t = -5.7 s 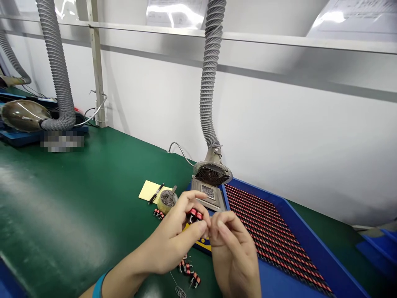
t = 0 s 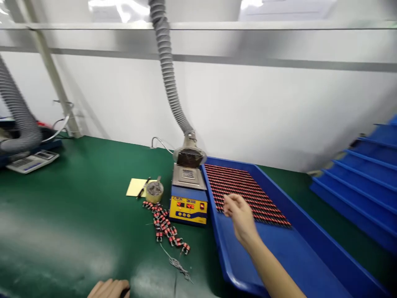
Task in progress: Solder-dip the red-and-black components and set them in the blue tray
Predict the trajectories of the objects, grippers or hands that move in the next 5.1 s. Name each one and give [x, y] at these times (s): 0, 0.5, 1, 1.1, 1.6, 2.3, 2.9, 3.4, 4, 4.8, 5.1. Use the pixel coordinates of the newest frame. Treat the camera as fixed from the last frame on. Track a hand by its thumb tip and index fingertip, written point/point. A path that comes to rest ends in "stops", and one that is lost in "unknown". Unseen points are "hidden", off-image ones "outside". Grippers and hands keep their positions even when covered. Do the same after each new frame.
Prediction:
small red-and-black component pair: hidden hidden [144, 204] [144, 203] [137, 187] [160, 190] [167, 188] [166, 196] [167, 201] [164, 199] [156, 197]
right hand: [224, 193]/[225, 198] [185, 176]/[183, 189] [183, 185]/[178, 203] [182, 184]/[178, 203] [182, 183]/[178, 200] [165, 189]/[167, 185] [170, 187]/[171, 185] [179, 188]/[175, 182] [191, 183]/[186, 188] [175, 189]/[173, 199] [172, 192]/[171, 197]

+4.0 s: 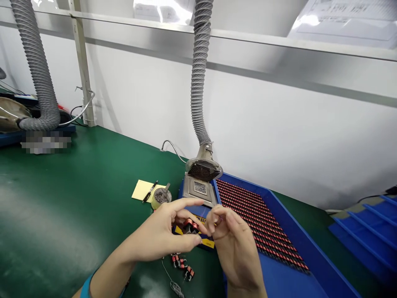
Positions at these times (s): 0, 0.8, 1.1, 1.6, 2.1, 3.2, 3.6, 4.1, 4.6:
small red-and-black component pair: [192, 226] [189, 222] [180, 218] [178, 218] [175, 214] [183, 225] [184, 228] hidden hidden
left hand: [201, 243]/[206, 203] [195, 234]/[208, 212] [197, 216]/[199, 221] [198, 217]/[198, 227] [196, 210]/[194, 220] [200, 220]/[202, 229] [199, 222]/[202, 231] [198, 220]/[202, 229] [201, 226]/[205, 235]
right hand: [224, 211]/[215, 214] [206, 215]/[202, 226] [200, 217]/[197, 223] [199, 218]/[200, 224] [202, 221]/[205, 217] [206, 223]/[199, 224] [217, 222]/[212, 221] [221, 221]/[213, 238] [209, 223]/[204, 235]

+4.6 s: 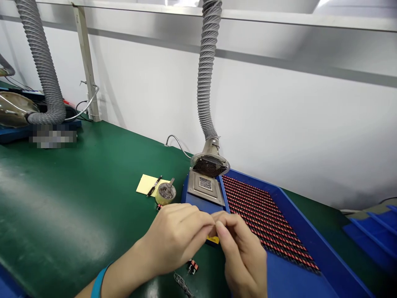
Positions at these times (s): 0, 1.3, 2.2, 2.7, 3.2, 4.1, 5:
small red-and-black component pair: hidden [188, 224] hidden hidden [190, 226] [193, 219] [195, 213]
left hand: [209, 223]/[212, 232] [205, 218]/[209, 227] [210, 223]/[212, 233] [211, 224]/[213, 235] [211, 227]/[213, 237] [206, 224]/[220, 214] [206, 223]/[211, 202]
right hand: [216, 221]/[211, 232] [215, 225]/[215, 220] [228, 215]/[222, 244] [220, 216]/[216, 241] [229, 222]/[227, 230] [226, 204]/[223, 217] [211, 203]/[211, 215]

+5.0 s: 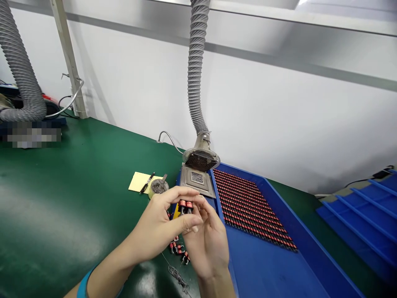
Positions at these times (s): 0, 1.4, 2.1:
small red-and-black component pair: [185, 207] hidden [180, 219]
left hand: [197, 216]/[201, 196] [192, 200]/[200, 195] [142, 178]/[146, 182]
right hand: [201, 196]/[201, 208] [190, 205]/[190, 200] [186, 214]/[187, 212]

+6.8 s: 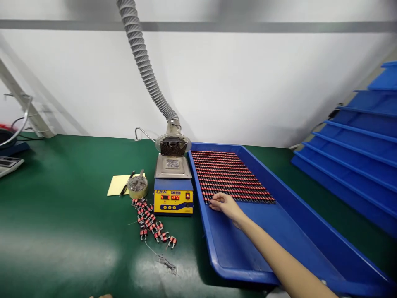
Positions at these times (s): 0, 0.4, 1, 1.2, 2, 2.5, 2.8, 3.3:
small red-and-black component pair: [143, 233] [143, 233] [143, 233] [143, 236] [124, 193] [119, 192] [123, 186] [123, 210]
right hand: [209, 196]/[208, 197] [205, 200]/[212, 200] [158, 164]/[150, 193] [151, 170]/[149, 198] [129, 191]/[135, 189] [122, 190]/[130, 190] [131, 184]/[137, 179] [150, 176]/[154, 192]

